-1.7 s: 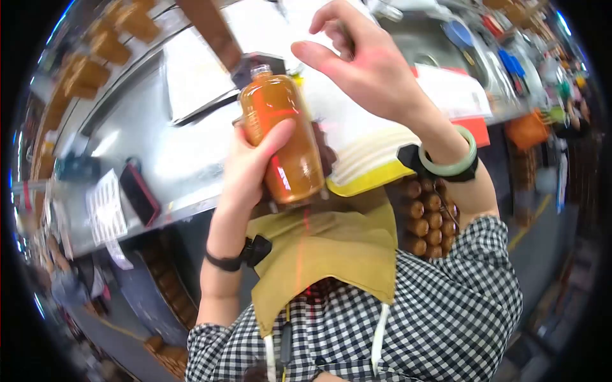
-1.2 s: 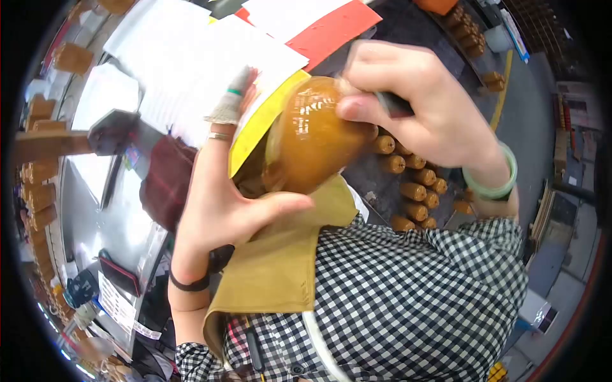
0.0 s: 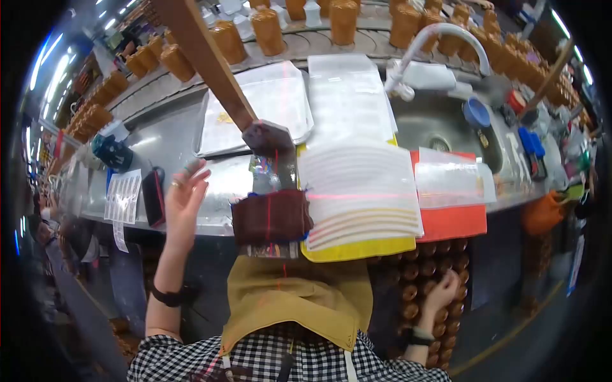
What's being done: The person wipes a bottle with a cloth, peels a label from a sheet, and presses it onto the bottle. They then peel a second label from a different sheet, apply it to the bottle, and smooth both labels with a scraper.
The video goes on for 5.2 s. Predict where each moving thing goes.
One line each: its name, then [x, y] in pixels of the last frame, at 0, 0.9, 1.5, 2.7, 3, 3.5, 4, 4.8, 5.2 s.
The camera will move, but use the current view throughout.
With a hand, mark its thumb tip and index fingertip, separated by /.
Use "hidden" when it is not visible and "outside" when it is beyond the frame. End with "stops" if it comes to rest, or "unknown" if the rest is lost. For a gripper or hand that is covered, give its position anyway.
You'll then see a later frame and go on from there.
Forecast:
amber glazed bottle: hidden hidden [308, 34] [220, 206] [208, 203] [252, 184] [240, 174] [246, 180] [245, 181]
amber glazed bottle: hidden hidden [157, 115] [161, 132] stops
thin gold strip label: hidden hidden hidden hidden hidden hidden hidden [301, 205] [251, 224]
dark flat scraper: hidden hidden hidden hidden hidden hidden hidden [329, 215] [281, 233]
left hand: [201, 184]/[197, 162] [268, 12]/[251, 12] [152, 110]/[144, 100] [160, 178]/[133, 169] [227, 243]/[208, 166] [240, 164]/[248, 158] [259, 213]/[237, 165] [255, 223]/[228, 180] [250, 220]/[225, 182]
right hand: [449, 274]/[451, 270] [303, 9]/outside [325, 42]/[326, 17] [249, 228]/[237, 193] [221, 208]/[220, 172] [261, 169]/[272, 142] [322, 207]/[332, 199] [308, 208]/[310, 206] [260, 225]/[265, 224]

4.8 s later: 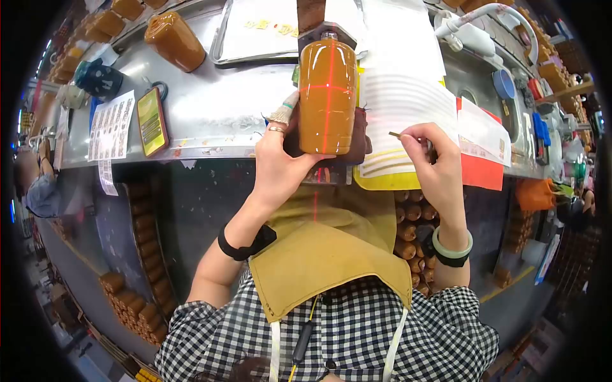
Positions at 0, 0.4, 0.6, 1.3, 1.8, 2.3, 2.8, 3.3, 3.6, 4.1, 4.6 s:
thin gold strip label: [396, 135] [344, 151] [324, 152] [329, 152] [329, 153] [330, 152] [340, 151] [341, 151] [331, 150] stops
dark flat scraper: [430, 151] [389, 166] [363, 162] [376, 158] [375, 159] [374, 159] [384, 158] stops
left hand: [333, 151]/[299, 94] [322, 147]/[302, 94] [316, 159]/[302, 99] [315, 147]/[295, 103] unknown
right hand: [406, 140]/[407, 138] [359, 153]/[364, 152] [335, 156]/[342, 155] [347, 150]/[354, 150] [347, 152]/[354, 150] [346, 151]/[354, 152] [357, 152]/[361, 152] stops

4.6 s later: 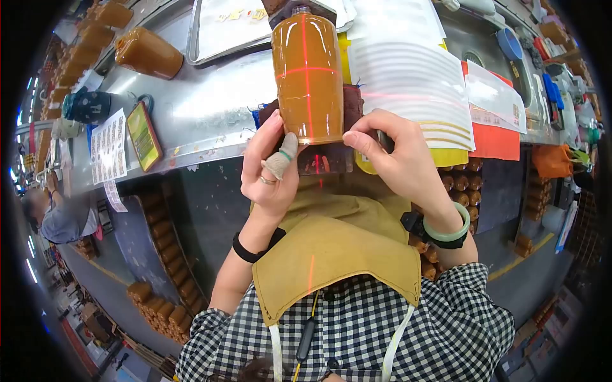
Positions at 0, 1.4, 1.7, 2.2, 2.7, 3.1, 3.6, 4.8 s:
dark flat scraper: [384, 140] [382, 139] [382, 138] [377, 137] [382, 129] [373, 129] stops
left hand: [303, 146]/[278, 122] [308, 137]/[295, 121] [293, 139]/[272, 121] [297, 145]/[268, 121] [301, 137]/[296, 123] [297, 138]/[281, 119] stops
right hand: [351, 139]/[356, 136] [350, 136]/[356, 134] [348, 136]/[355, 134] [341, 137]/[349, 133] [349, 129]/[356, 126] [337, 129]/[345, 124] [332, 137]/[342, 127] [335, 133]/[341, 127]

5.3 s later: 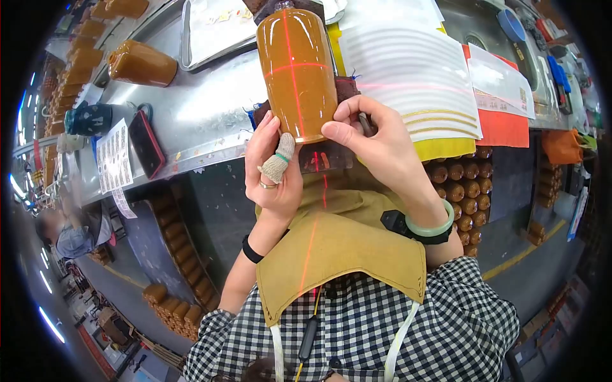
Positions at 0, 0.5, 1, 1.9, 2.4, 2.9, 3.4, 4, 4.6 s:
translucent white cover sheet: [389, 13] [389, 13] [389, 13] [389, 13] outside outside outside outside [551, 174]
dark flat scraper: [367, 124] [368, 124] [364, 126] [356, 129] hidden hidden hidden hidden hidden
left hand: [294, 138]/[273, 120] [294, 138]/[273, 120] [313, 143]/[277, 123] [296, 141]/[265, 106] [334, 135]/[280, 82] [333, 135]/[280, 84] [333, 135]/[280, 84] [328, 133]/[279, 85] [314, 127]/[270, 83]
right hand: [328, 129]/[333, 124] [330, 128]/[333, 124] [339, 119]/[336, 116] [357, 106]/[356, 90] [442, 26]/[445, 18] [436, 16]/[433, 12] outside outside [542, 194]/[546, 195]

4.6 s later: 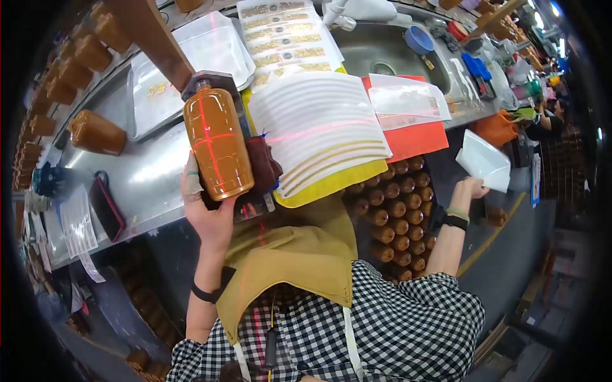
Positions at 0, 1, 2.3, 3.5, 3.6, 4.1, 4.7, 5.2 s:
amber glazed bottle: [217, 143] [221, 138] [203, 146] stops
gold label with green emblem: [292, 71] [298, 70] [285, 60] [232, 169] stops
left hand: [236, 184]/[197, 154] [231, 188]/[196, 152] [200, 197]/[157, 154] [190, 169]/[196, 151] [183, 167]/[194, 153] [204, 173]/[199, 155] stops
right hand: [480, 181]/[485, 181] [334, 55]/[340, 52] [312, 39]/[327, 44] [259, 160]/[261, 160] [259, 159]/[261, 159] [258, 156]/[258, 159] stops

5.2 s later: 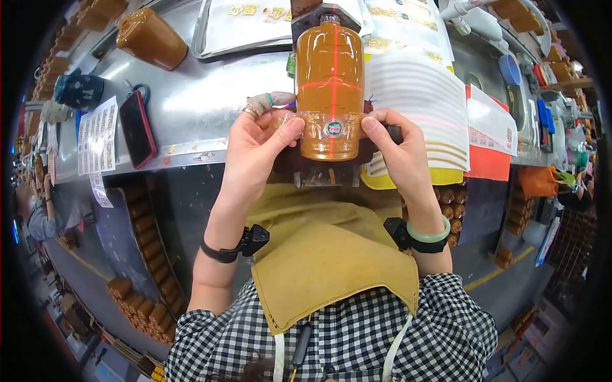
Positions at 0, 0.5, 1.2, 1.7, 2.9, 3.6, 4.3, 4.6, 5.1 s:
amber glazed bottle: [330, 91] [330, 91] [330, 91] [329, 89] [344, 90] [348, 90] [340, 93] [340, 93] [348, 96]
thin gold strip label: [329, 157] [329, 157] [329, 157] [330, 157] [340, 157] [347, 157] [340, 158] stops
dark flat scraper: [393, 134] [393, 134] [394, 134] hidden [402, 131] [395, 142] [391, 129] [384, 142] [395, 143]
right hand: [365, 123]/[360, 126] [365, 124]/[361, 127] [364, 124]/[363, 120] [328, 154]/[368, 91] [391, 105]/[384, 91] [386, 109]/[383, 89] [401, 118]/[398, 105] [390, 125]/[388, 114] [406, 130]/[403, 117]

